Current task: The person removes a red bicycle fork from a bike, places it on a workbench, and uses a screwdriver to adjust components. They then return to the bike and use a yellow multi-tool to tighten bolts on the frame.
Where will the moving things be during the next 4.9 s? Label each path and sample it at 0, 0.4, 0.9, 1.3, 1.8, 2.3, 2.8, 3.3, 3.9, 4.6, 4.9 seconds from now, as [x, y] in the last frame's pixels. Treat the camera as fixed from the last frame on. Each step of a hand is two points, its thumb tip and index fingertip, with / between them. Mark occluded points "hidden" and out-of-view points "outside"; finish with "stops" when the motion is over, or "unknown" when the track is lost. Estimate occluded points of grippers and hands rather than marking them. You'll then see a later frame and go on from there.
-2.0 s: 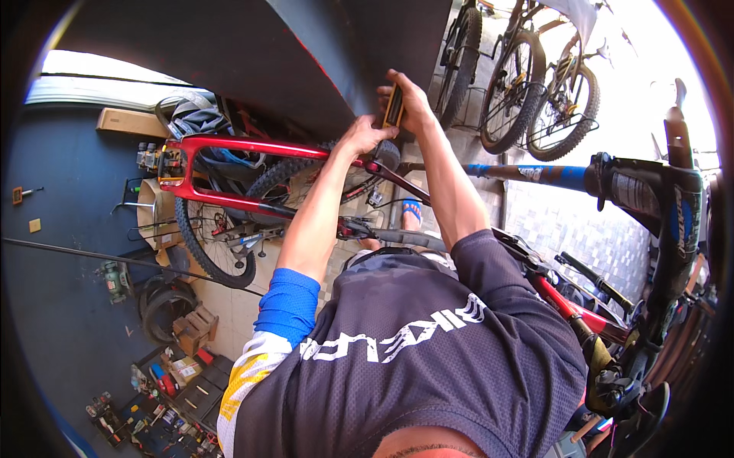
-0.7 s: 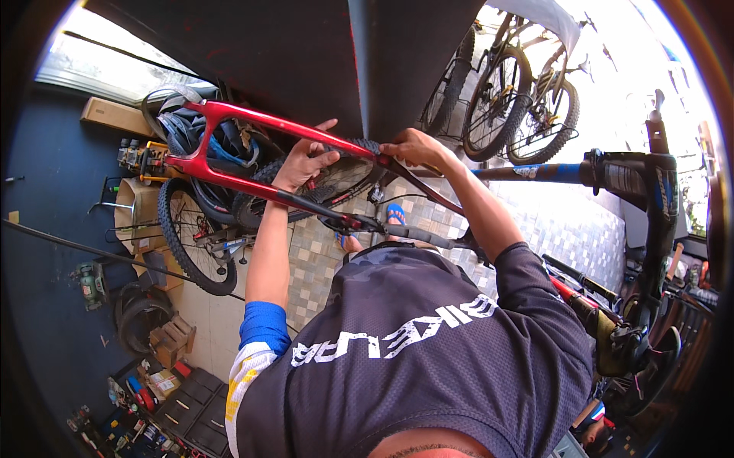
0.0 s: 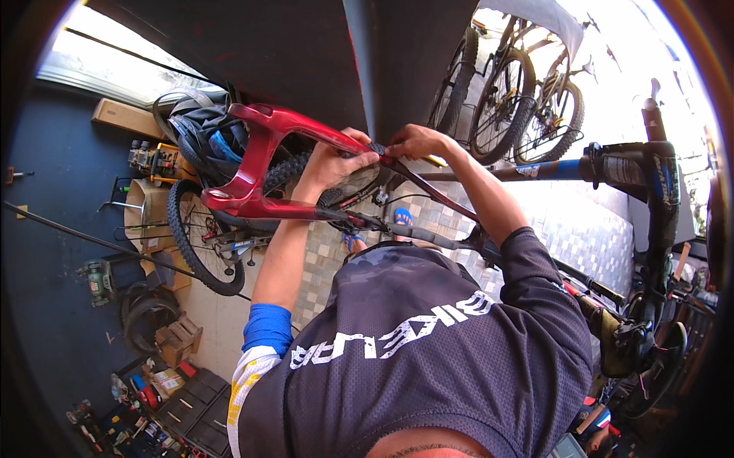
red bicycle fork (rear stay): [307, 126] [308, 125] [301, 127] [305, 134] [300, 131] [313, 121] [211, 167] [153, 281] [187, 419] outside outside
yellow folding multi-tool: [434, 160] [446, 150] [452, 177] hidden hidden hidden hidden hidden hidden hidden hidden
left hand: [378, 157]/[369, 147] [379, 155]/[371, 147] [374, 147]/[370, 149] [374, 150]/[369, 151] [368, 147]/[364, 149] [374, 147]/[367, 149] [297, 145]/[290, 147] [177, 266]/[169, 250] [213, 400]/[202, 394] outside outside
right hand: [389, 151]/[392, 155] [412, 122]/[411, 126] [427, 151]/[413, 151] [409, 160]/[416, 157] [385, 168]/[401, 166] [385, 168]/[401, 163] [385, 168]/[400, 161] [398, 156]/[415, 153] [332, 217]/[346, 199] [299, 333]/[295, 314] [263, 388]/[256, 375]

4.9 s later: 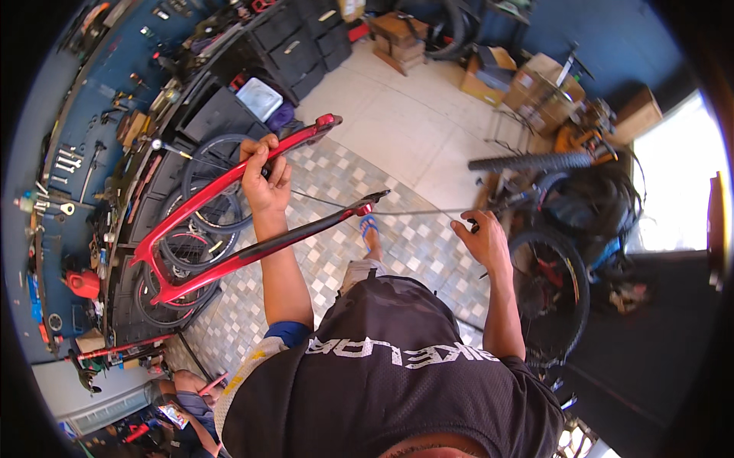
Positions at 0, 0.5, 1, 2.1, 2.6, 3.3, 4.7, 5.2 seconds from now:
red bicycle fork (rear stay): [224, 183] [192, 123] [215, 71] outside outside outside stops
left hand: [261, 150]/[258, 151] [215, 93]/[213, 96] [238, 50]/[236, 52] outside outside outside outside outside
right hand: [454, 225]/[466, 218] [421, 121]/[435, 120] [395, 62]/[400, 61] outside outside outside outside outside

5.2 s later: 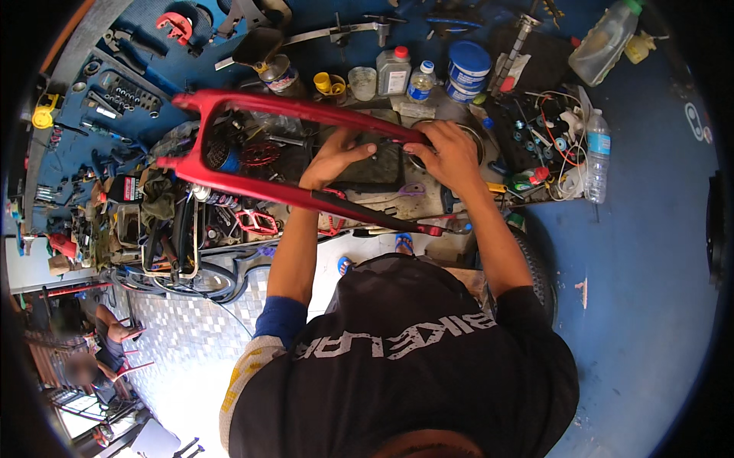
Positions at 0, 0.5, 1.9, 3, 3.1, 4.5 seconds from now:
red bicycle fork (rear stay): [304, 110] [218, 184] [242, 176] [244, 191] [244, 192] [199, 208]
scissor blade with purple handle: [396, 194] [396, 194] [367, 152] [376, 139] [376, 139] [383, 121]
left hand: [370, 147]/[367, 120] [263, 152]/[271, 159] [264, 147]/[279, 152] [258, 159]/[274, 162] [257, 159]/[273, 161] [260, 177]/[261, 175]
right hand: [406, 149]/[417, 130] [345, 167]/[339, 131] [376, 158]/[377, 151] [379, 152]/[380, 148] [380, 149]/[382, 145] [387, 129]/[380, 122]

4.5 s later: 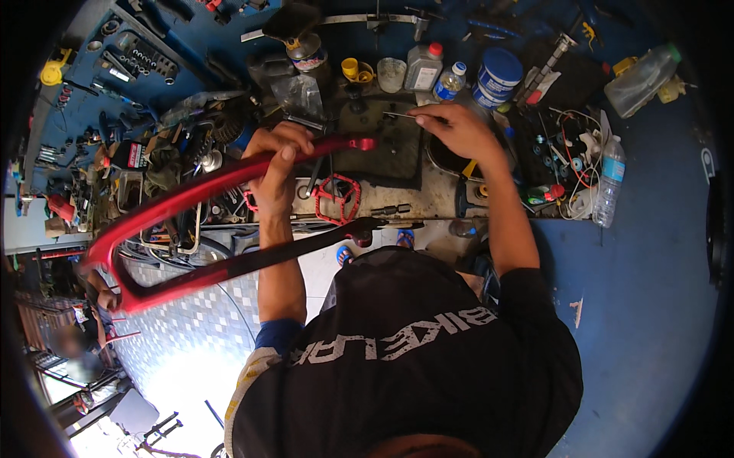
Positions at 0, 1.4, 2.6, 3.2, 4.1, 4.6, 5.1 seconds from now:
red bicycle fork (rear stay): [218, 181] [260, 250] [206, 178] [209, 185] [223, 191] [197, 205] [226, 227]
scissor blade with purple handle: [413, 117] [430, 103] [405, 153] [395, 153] [405, 127] [404, 128] [407, 192]
left hand: [289, 156]/[289, 154] [325, 246]/[301, 221] [230, 133]/[252, 132] [232, 139]/[258, 138] [234, 155]/[257, 155] [216, 166]/[226, 162] [279, 260]/[272, 213]
right hand: [419, 125]/[412, 117] [435, 115]/[421, 99] [412, 164]/[408, 148] [397, 162]/[396, 145] [410, 129]/[408, 125] [413, 138]/[412, 129] [410, 196]/[405, 184]

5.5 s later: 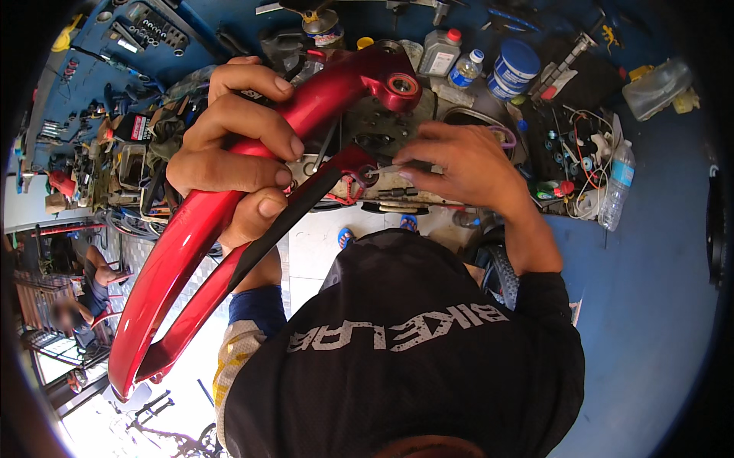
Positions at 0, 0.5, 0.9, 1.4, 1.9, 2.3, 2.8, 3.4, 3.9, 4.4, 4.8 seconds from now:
red bicycle fork (rear stay): [224, 189] [218, 191] [214, 213] [179, 187] [182, 167] [181, 167] [184, 170] [188, 164] [191, 166] [166, 197] [198, 224]
scissor blade with purple handle: [401, 168] [399, 164] [420, 98] [416, 113] [413, 133] [414, 165] [394, 174] [362, 190] [364, 196] [411, 176] hidden
left hand: [286, 219]/[274, 174] [281, 226]/[269, 180] [268, 237]/[254, 193] [204, 154]/[214, 137] [208, 111]/[213, 115] [208, 114]/[211, 117] [207, 116]/[212, 118] [199, 115]/[204, 114] [197, 124]/[205, 124] [213, 184]/[219, 155] [292, 226]/[285, 188]
right hand: [409, 176]/[407, 162] [411, 166]/[406, 149] [412, 103]/[416, 98] [427, 124]/[418, 113] [423, 142]/[414, 130] [409, 164]/[398, 140] [390, 152]/[353, 127] [378, 186]/[358, 131] [391, 189]/[358, 150] [393, 196]/[387, 160] [387, 214]/[362, 185]

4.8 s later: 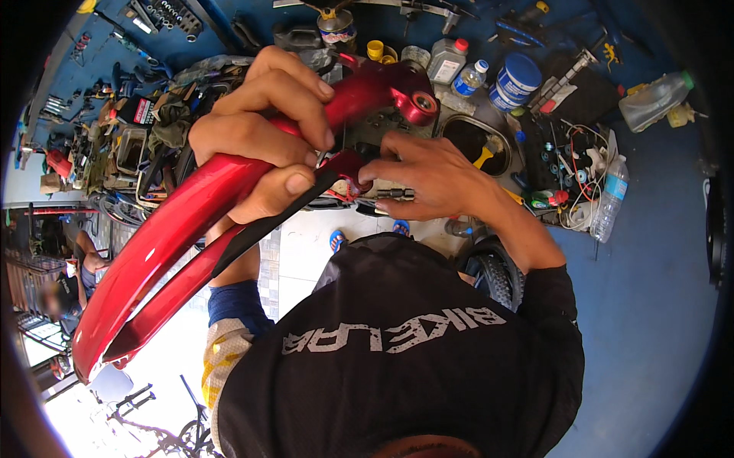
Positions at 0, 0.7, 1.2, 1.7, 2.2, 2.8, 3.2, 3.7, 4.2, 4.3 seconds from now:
red bicycle fork (rear stay): [218, 183] [225, 177] [256, 184] [231, 170] [238, 152] [233, 120] [242, 131] [194, 139] [119, 167] [114, 166]
left hand: [316, 193]/[310, 158] [343, 196]/[333, 174] [321, 233]/[314, 197] [309, 179]/[311, 159] [367, 131]/[352, 131] [323, 111]/[319, 122] [282, 114]/[288, 127] [253, 121]/[260, 132] [145, 157]/[139, 173] [136, 159]/[126, 170]
right hand: [391, 208]/[369, 177] [373, 236]/[360, 219] [429, 172]/[434, 144] [415, 141]/[427, 122] [412, 137]/[415, 118] [399, 142]/[401, 124] [371, 142]/[374, 124] [332, 157]/[332, 141] [295, 192]/[295, 173] [302, 192]/[302, 175]

